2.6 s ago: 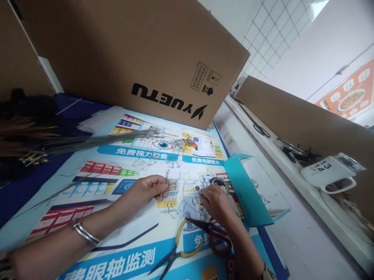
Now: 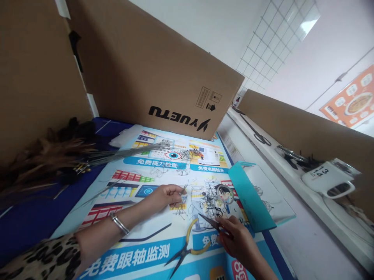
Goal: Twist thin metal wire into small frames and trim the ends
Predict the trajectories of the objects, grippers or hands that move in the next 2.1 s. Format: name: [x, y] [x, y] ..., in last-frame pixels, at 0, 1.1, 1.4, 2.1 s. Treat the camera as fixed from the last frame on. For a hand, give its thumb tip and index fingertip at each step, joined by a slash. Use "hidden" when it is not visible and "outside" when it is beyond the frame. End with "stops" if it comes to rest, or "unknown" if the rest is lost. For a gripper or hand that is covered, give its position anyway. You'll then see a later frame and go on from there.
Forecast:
red-handled scissors: [219, 226] [284, 243] [286, 239] [289, 231]
small twisted wire frame: [183, 191] [271, 220] [286, 217] [280, 208]
left hand: [184, 198]/[186, 194] [270, 227]/[273, 228] [286, 228]/[286, 227] [278, 208]/[278, 210]
right hand: [223, 236]/[216, 220] [283, 243]/[275, 234] unknown

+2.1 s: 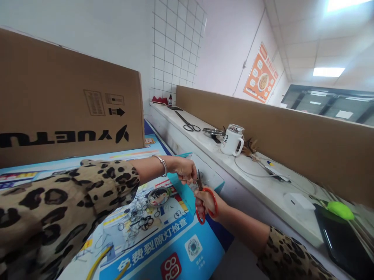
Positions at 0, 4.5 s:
red-handled scissors: [202, 198] [122, 270]
right hand: [195, 193]/[198, 198] [130, 193]/[129, 196]

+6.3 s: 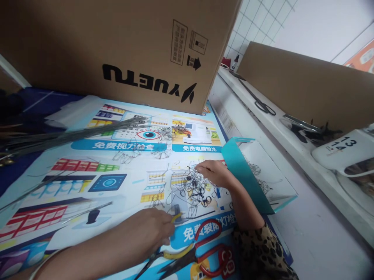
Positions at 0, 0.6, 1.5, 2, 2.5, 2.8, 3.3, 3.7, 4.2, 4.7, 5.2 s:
small twisted wire frame: hidden hidden [191, 174] [186, 175] [179, 182] [176, 182] [172, 189] [173, 184] [173, 186] [169, 188] [172, 179]
left hand: [171, 237]/[165, 245] [171, 236]/[164, 242] [173, 209]/[172, 216] [183, 177]/[183, 171] [178, 176]/[175, 184] [174, 179]/[170, 190] [162, 191]/[158, 199] [160, 185]/[164, 191] [160, 189]/[163, 194] [160, 189]/[162, 197] [166, 175]/[170, 176]
right hand: [200, 168]/[195, 172] [198, 182]/[194, 185] [197, 172]/[198, 172] [192, 176]/[193, 176] [184, 180]/[186, 179] [182, 181]/[182, 183] [180, 194]/[177, 199] [184, 187]/[183, 190] [183, 189]/[180, 190] [175, 192]/[172, 197] [179, 180]/[177, 184]

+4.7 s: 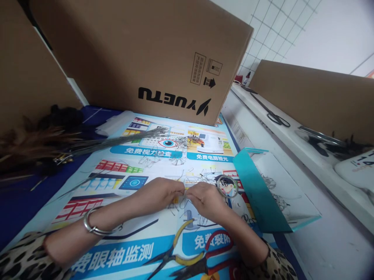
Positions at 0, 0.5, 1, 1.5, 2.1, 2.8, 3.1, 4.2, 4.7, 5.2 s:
small twisted wire frame: [185, 192] [188, 184] [185, 186] [180, 184] [181, 186] [182, 187] [181, 187] [184, 186] stops
left hand: [177, 192]/[178, 200] [183, 179]/[186, 180] [183, 181]/[184, 183] [178, 173]/[180, 177] [178, 173]/[179, 177] [181, 179]/[181, 180] [178, 175]/[177, 177] [182, 182]/[183, 187] stops
right hand: [190, 196]/[186, 201] [194, 185]/[192, 189] [190, 188]/[188, 192] [186, 190]/[184, 195] [187, 191]/[181, 194] [186, 193]/[179, 199] [186, 195]/[180, 196] [215, 183]/[211, 184] [208, 193]/[205, 195] [208, 182]/[206, 186]

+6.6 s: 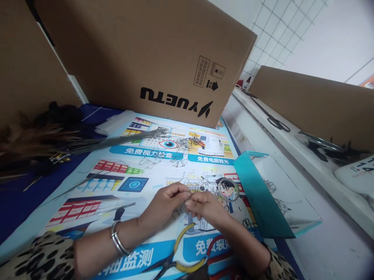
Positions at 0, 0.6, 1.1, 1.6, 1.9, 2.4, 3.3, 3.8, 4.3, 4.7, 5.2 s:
small twisted wire frame: [188, 199] [183, 196] [182, 200] [185, 201] [190, 196] [195, 199] [200, 202] [196, 200] [189, 192] stops
left hand: [190, 192]/[190, 194] [186, 186]/[186, 191] [188, 187]/[189, 193] [188, 189]/[189, 196] [191, 192]/[190, 199] [194, 201]/[195, 209] [196, 210]/[197, 213] [193, 200]/[193, 206] [189, 188]/[189, 191] [187, 187]/[188, 189] [186, 186]/[188, 190]
right hand: [187, 201]/[188, 212] [186, 204]/[188, 212] [183, 209]/[185, 215] [187, 208]/[192, 218] [192, 196]/[189, 190] [197, 193]/[198, 199] [206, 191]/[207, 197] [199, 195]/[197, 194] [208, 218]/[202, 222] [214, 211]/[210, 213] [215, 213]/[215, 217]

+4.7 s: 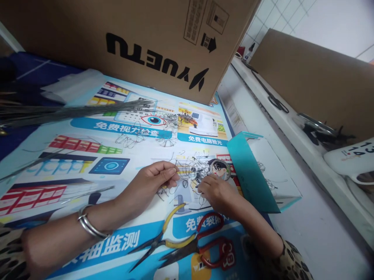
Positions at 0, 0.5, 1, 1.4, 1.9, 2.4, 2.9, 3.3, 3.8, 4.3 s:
right hand: [206, 193]/[202, 194] [207, 194]/[207, 197] [210, 181]/[210, 181] [213, 178]/[211, 180] [216, 175]/[216, 177] [217, 168]/[216, 167] [216, 171]/[213, 173] [210, 174]/[210, 176] [212, 175]/[212, 175] [207, 171]/[206, 172]

